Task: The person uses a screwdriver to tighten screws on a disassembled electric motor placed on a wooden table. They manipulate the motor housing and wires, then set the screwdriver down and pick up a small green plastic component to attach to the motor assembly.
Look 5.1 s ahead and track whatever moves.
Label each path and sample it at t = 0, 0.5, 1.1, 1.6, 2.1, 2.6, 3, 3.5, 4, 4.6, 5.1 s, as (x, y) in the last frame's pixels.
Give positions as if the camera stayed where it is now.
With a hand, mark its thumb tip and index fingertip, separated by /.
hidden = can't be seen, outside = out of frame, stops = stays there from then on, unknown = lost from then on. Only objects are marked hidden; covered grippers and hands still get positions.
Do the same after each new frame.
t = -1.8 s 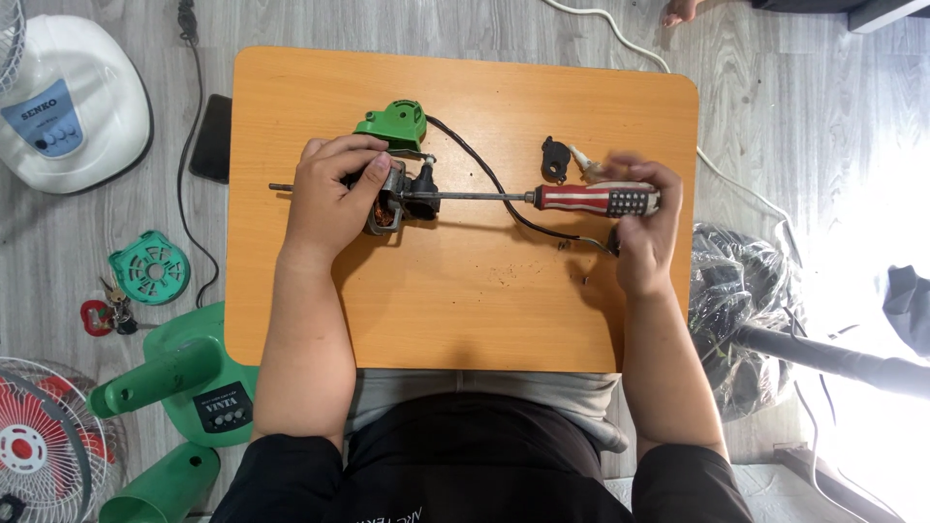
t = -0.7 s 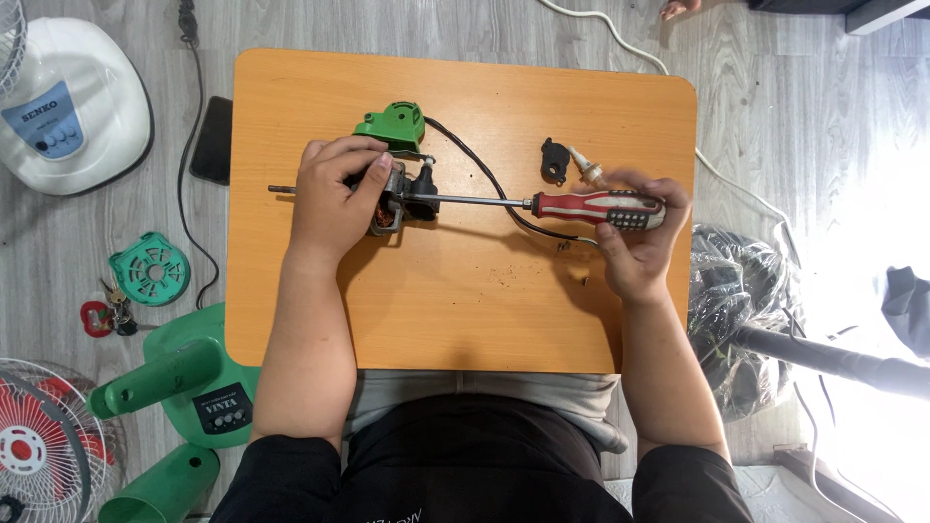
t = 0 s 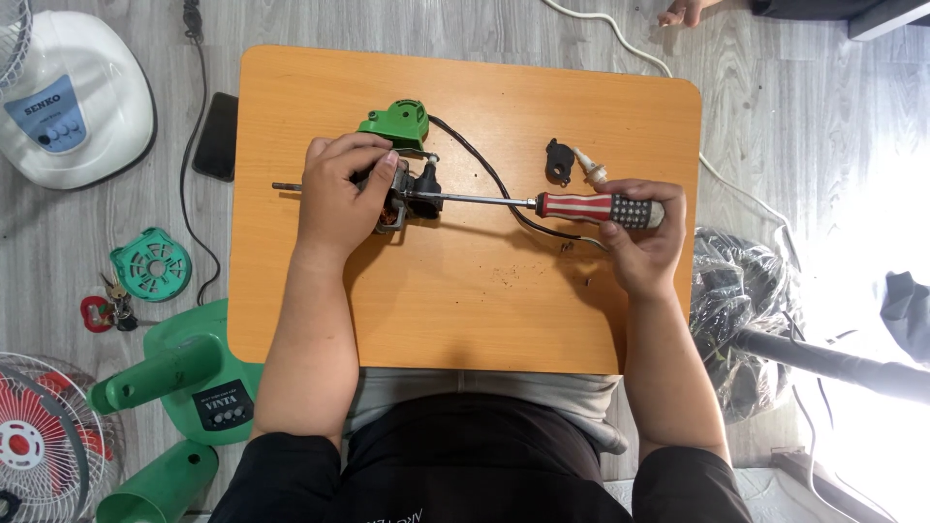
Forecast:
screwdriver with stars-and-stripes handle: (561, 206) (561, 203) (559, 202) (569, 202) (693, 240) (728, 227) (718, 217) (716, 217) (720, 220) (708, 219) (696, 220)
small dark screw: (567, 247) (567, 247) (567, 247) (567, 247) (567, 247) (567, 247) (567, 247) (567, 247) (568, 250) (554, 266) (541, 267)
left hand: (394, 156)/(398, 162) (392, 156)/(397, 160) (394, 156)/(397, 160) (397, 160)/(400, 164) (398, 162)/(403, 159) (402, 161)/(401, 157) (405, 163)/(402, 158) (407, 163)/(404, 160) (406, 165)/(405, 159) (552, 288)/(554, 244) (553, 280)/(546, 271)
right hand: (606, 218)/(636, 195) (604, 218)/(645, 173) (609, 208)/(638, 186) (630, 210)/(657, 181) (783, 190)/(768, 143) (843, 194)/(839, 152) (833, 189)/(827, 155) (832, 201)/(835, 164) (841, 209)/(833, 168) (821, 203)/(800, 162) (806, 201)/(788, 158)

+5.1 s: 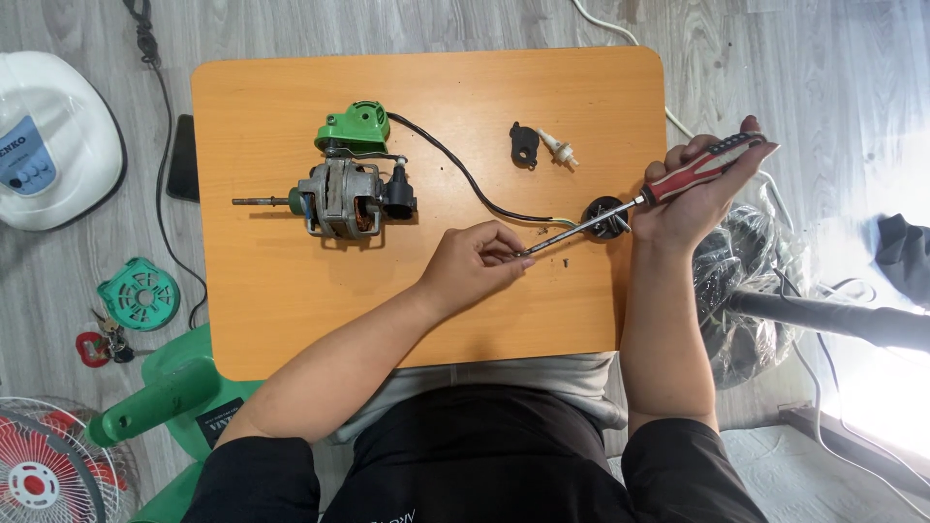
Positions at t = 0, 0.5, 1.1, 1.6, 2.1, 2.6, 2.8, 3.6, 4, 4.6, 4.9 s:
screwdriver with stars-and-stripes handle: (666, 187) (668, 184) (662, 184) (642, 171) (636, 164) (636, 173) (639, 177) (594, 186) stops
small dark screw: (520, 254) (513, 243) (513, 231) (484, 213) (474, 203) (478, 208) (478, 213) (420, 205) (406, 197) stops
left hand: (527, 266)/(519, 258) (514, 253)/(514, 232) (509, 242)/(511, 235) (490, 218)/(483, 216) (477, 212)/(467, 203) (480, 213)/(469, 207) (482, 220)/(470, 211) (415, 209)/(402, 202) (390, 218)/(393, 205) (407, 216)/(398, 205) (409, 217)/(400, 205)
right hand: (770, 154)/(752, 112) (780, 156)/(762, 116) (774, 161)/(759, 119) (747, 156)/(736, 121) (735, 153)/(720, 124) (741, 165)/(732, 130) (747, 169)/(737, 132) (683, 192)/(685, 158) (679, 179)/(676, 148) stops

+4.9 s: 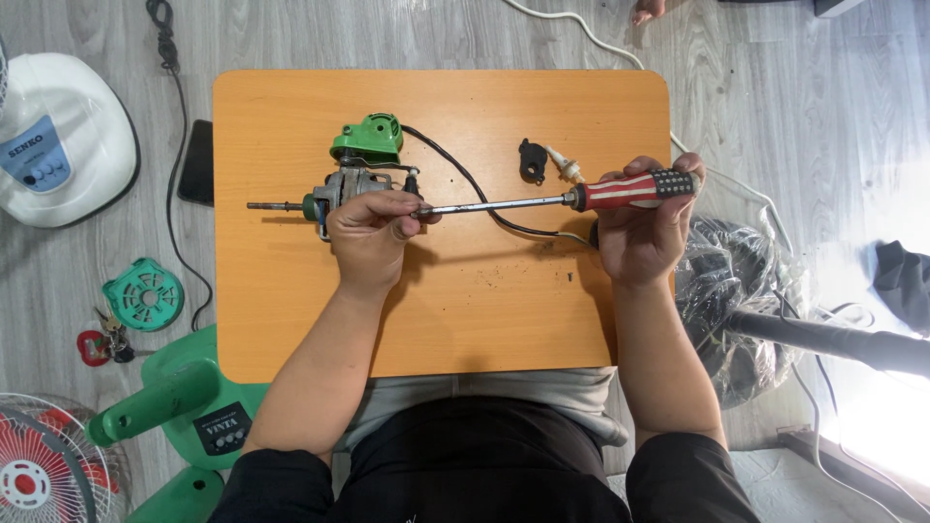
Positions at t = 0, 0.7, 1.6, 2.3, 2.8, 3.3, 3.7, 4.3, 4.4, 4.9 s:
screwdriver with stars-and-stripes handle: (599, 196) (598, 197) (603, 206) (613, 208) (615, 198) (609, 193) (624, 169) (573, 177) (570, 176) (545, 188)
small dark screw: (417, 211) (417, 214) (423, 218) (440, 225) (449, 226) (437, 222) (463, 157) (417, 181) (415, 182) hidden
left hand: (421, 223)/(412, 212) (423, 218)/(411, 211) (431, 223)/(417, 214) (459, 229)/(442, 226) (459, 231)/(447, 225) (452, 229)/(441, 207) (436, 234)/(414, 219) (395, 227)/(376, 182) (388, 240)/(375, 186) (379, 238)/(369, 202)
right hand: (689, 197)/(685, 168) (689, 201)/(687, 172) (697, 212)/(701, 181) (703, 212)/(708, 176) (700, 193)/(702, 162) (691, 186)/(690, 161) (700, 173)/(695, 156) (648, 170)/(647, 157) (643, 169)/(643, 156) (616, 177)/(621, 164)

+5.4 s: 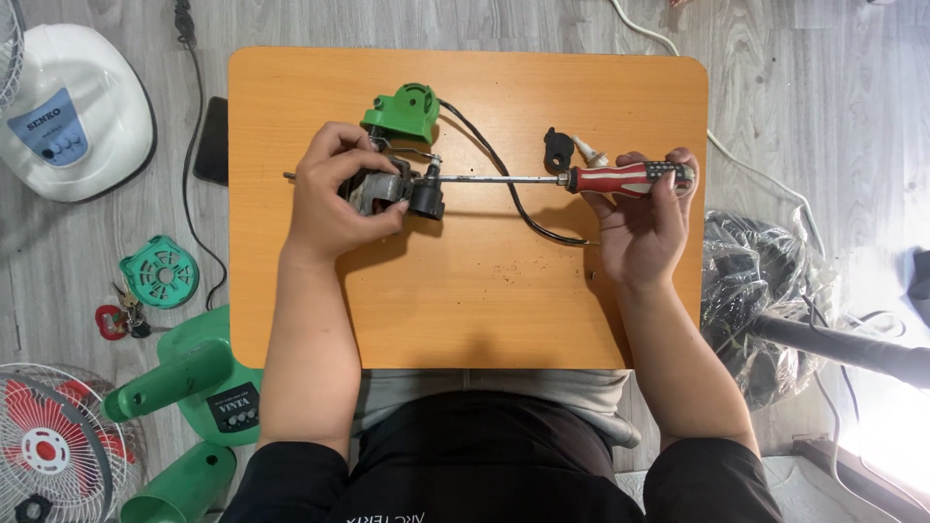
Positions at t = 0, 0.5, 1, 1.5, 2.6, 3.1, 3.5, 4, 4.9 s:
screwdriver with stars-and-stripes handle: (590, 180) (601, 183) (607, 183) (607, 185) (606, 193) (597, 182) (594, 181) (593, 185) (600, 190)
electric fan motor with green bracket and cord: (382, 189) (407, 182) (408, 182) (410, 183) (413, 180) (403, 172) stops
left hand: (411, 203)/(392, 173) (437, 196)/(414, 171) (437, 195)/(414, 170) (441, 196)/(419, 171) (445, 194)/(423, 169) (436, 184)/(413, 160) (435, 183)/(411, 159) (435, 183)/(412, 157) (445, 185)/(420, 161)
right hand: (676, 180)/(680, 162) (689, 184)/(699, 166) (695, 186)/(704, 168) (698, 189)/(709, 168) (693, 210)/(718, 175) (651, 202)/(722, 155) (664, 196)/(709, 159) (670, 213)/(700, 178) (678, 203)/(710, 176)

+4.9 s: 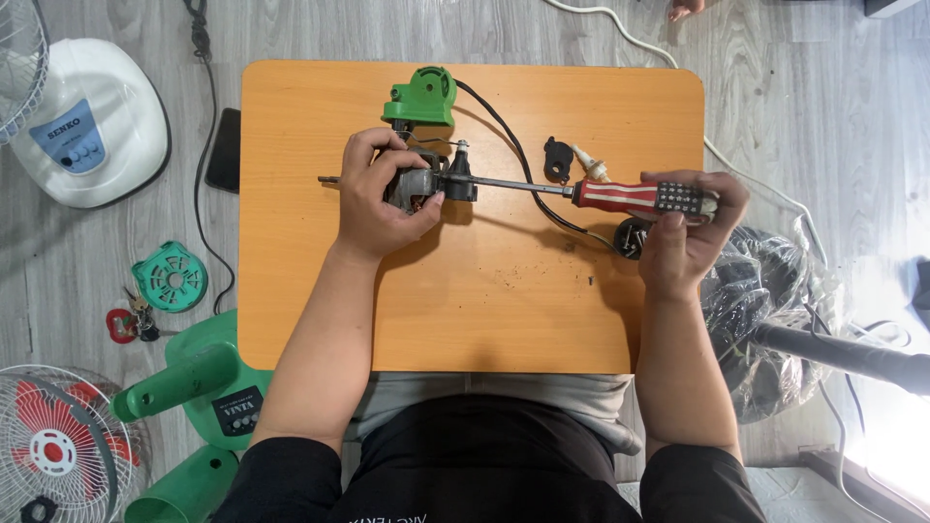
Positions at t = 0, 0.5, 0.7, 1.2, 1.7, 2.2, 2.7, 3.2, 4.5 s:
left hand: (447, 191)/(423, 169) (445, 194)/(423, 171) (449, 195)/(426, 172) (444, 194)/(420, 169) (438, 197)/(418, 163) (432, 200)/(422, 169) (417, 200)/(421, 170) stops
right hand: (676, 209)/(707, 183) (661, 208)/(696, 179) (665, 196)/(690, 172) (673, 191)/(679, 158) (656, 198)/(664, 184) (657, 193)/(659, 178) (647, 210)/(668, 184) (649, 206)/(680, 164) (638, 220)/(653, 200)

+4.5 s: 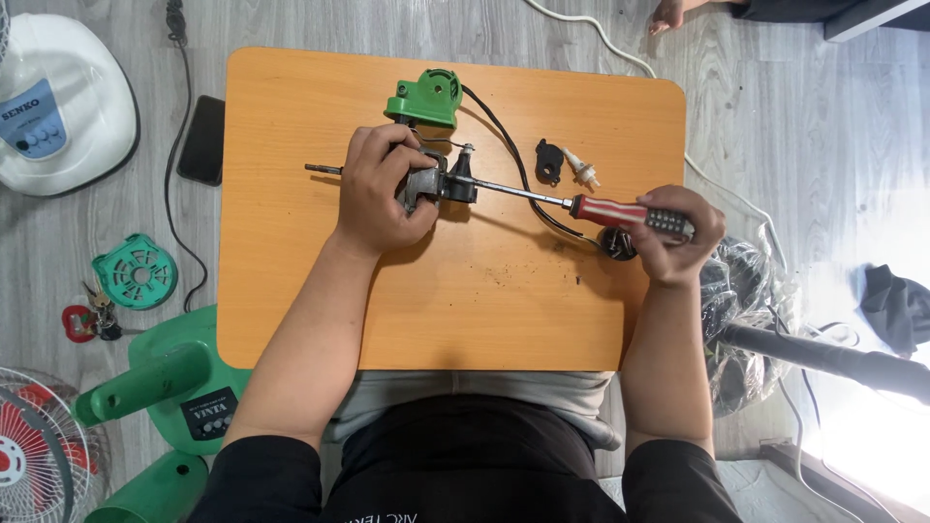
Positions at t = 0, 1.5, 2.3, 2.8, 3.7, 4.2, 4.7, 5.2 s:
screwdriver with stars-and-stripes handle: (594, 211) (607, 207) (600, 207) (600, 208) (595, 210) (593, 191) (595, 186) (596, 194)
left hand: (421, 197)/(434, 167) (448, 190)/(436, 158) (448, 190)/(437, 158) (449, 190)/(435, 160) (443, 191)/(431, 158) (440, 188)/(425, 149) stops
right hand: (627, 222)/(640, 204) (673, 196)/(665, 194) (665, 196)/(660, 194) (669, 197)/(663, 194) (662, 215)/(657, 204) (657, 196)/(656, 178) (666, 174)/(654, 181) (633, 204)/(658, 182)

